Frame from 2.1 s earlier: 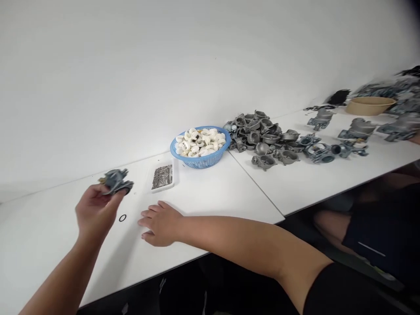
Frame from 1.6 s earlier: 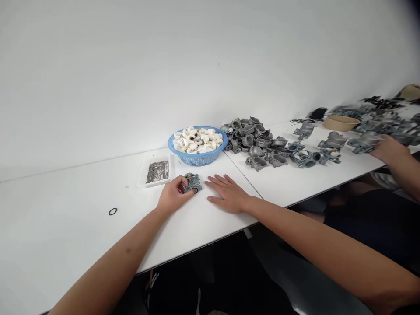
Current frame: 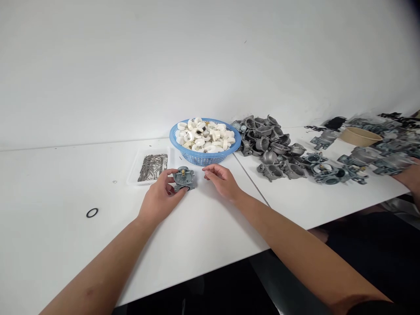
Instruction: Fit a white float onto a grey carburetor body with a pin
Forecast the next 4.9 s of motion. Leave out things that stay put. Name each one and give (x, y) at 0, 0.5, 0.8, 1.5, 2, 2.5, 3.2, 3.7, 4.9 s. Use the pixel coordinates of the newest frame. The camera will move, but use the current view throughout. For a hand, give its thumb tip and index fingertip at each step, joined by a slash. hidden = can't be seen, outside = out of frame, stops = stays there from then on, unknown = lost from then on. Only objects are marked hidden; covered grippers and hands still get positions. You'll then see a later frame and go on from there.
grey carburetor body: (184, 179) (194, 183) (191, 183) (190, 183) (189, 184) (186, 183) (187, 183) (184, 180) (183, 184)
white plastic float: hidden hidden hidden hidden hidden (217, 129) (193, 156) (187, 166) (183, 174)
left hand: (186, 189)/(178, 173) (186, 192)/(184, 180) (181, 184)/(176, 188) (191, 193)/(183, 175) (191, 196)/(185, 178) (193, 198)/(183, 181) (193, 192)/(186, 182) (188, 189)/(178, 179) (189, 191)/(180, 183)
right hand: (206, 172)/(203, 172) (204, 172)/(201, 174) (201, 179)/(198, 173) (209, 170)/(206, 161) (217, 136)/(215, 135) (217, 125)/(211, 121) (193, 160)/(193, 146) (189, 164)/(189, 162) (184, 167)/(186, 176)

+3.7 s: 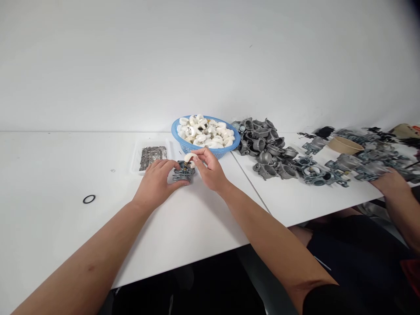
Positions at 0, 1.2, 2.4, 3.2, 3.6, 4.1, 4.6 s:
grey carburetor body: (184, 172) (184, 176) (184, 176) (187, 180) stops
white plastic float: (190, 157) (185, 166) (185, 168) (187, 171) stops
left hand: (188, 181)/(178, 171) (189, 183)/(181, 175) (191, 183)/(185, 164) (190, 177)/(185, 167) (188, 177)/(184, 167) (186, 179)/(182, 168) (169, 176)/(156, 162)
right hand: (192, 156)/(191, 155) (186, 159)/(187, 168) (186, 169)/(179, 163) (187, 172)/(177, 164) (189, 177)/(178, 164) (185, 177)/(177, 169) (184, 184)/(181, 162)

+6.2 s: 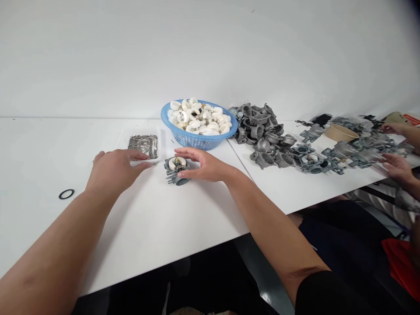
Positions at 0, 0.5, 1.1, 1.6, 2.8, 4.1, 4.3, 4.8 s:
grey carburetor body: (177, 172) (176, 171) (178, 175) (178, 171) (172, 161) stops
white plastic float: (177, 163) (177, 163) (176, 161) (177, 163) (173, 150) stops
thin metal pin: hidden (149, 157) (178, 167) (179, 157) (180, 155) (181, 155) (178, 155) (178, 156)
left hand: (154, 162)/(146, 163) (149, 157)/(146, 159) (176, 168)/(177, 171) (182, 174)/(175, 153) (179, 165)/(168, 143) (173, 158)/(164, 139) (172, 159)/(164, 141) (169, 158)/(166, 146)
right hand: (178, 176)/(173, 151) (179, 183)/(171, 151) (177, 163)/(178, 164) (180, 158)/(180, 160) (182, 155)/(182, 157) (179, 154)/(183, 156) (178, 157)/(181, 158) (179, 158)/(178, 157)

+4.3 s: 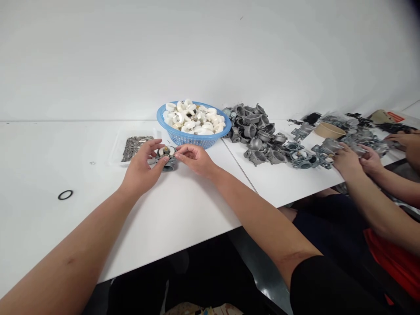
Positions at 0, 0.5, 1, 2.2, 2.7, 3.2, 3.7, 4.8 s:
left hand: (169, 157)/(161, 141) (166, 157)/(162, 146) (167, 156)/(165, 149) stops

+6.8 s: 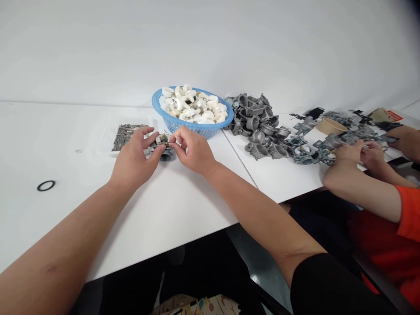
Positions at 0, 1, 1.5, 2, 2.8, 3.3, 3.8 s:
grey carburetor body: (165, 150) (165, 151) (165, 150) (165, 149) (169, 153) (169, 155) (171, 156)
white plastic float: (163, 139) (163, 139) (164, 139) (165, 139) (168, 143) (169, 144) (170, 146)
left hand: (164, 147)/(153, 131) (164, 147)/(160, 134) (163, 147)/(158, 133) (159, 144)/(160, 134) (165, 151)/(161, 142) (165, 152)/(159, 143) (165, 153)/(163, 144)
right hand: (173, 144)/(181, 145) (174, 143)/(173, 143) (176, 144)/(174, 142) (169, 150)/(171, 137) (164, 167)/(166, 136) (165, 172)/(165, 139) (161, 173)/(177, 126)

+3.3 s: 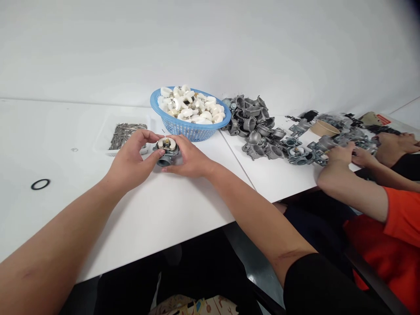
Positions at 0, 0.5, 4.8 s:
grey carburetor body: (167, 154) (168, 155) (303, 164)
right hand: (162, 172)/(163, 138) (158, 172)/(175, 125) (306, 167)/(306, 160)

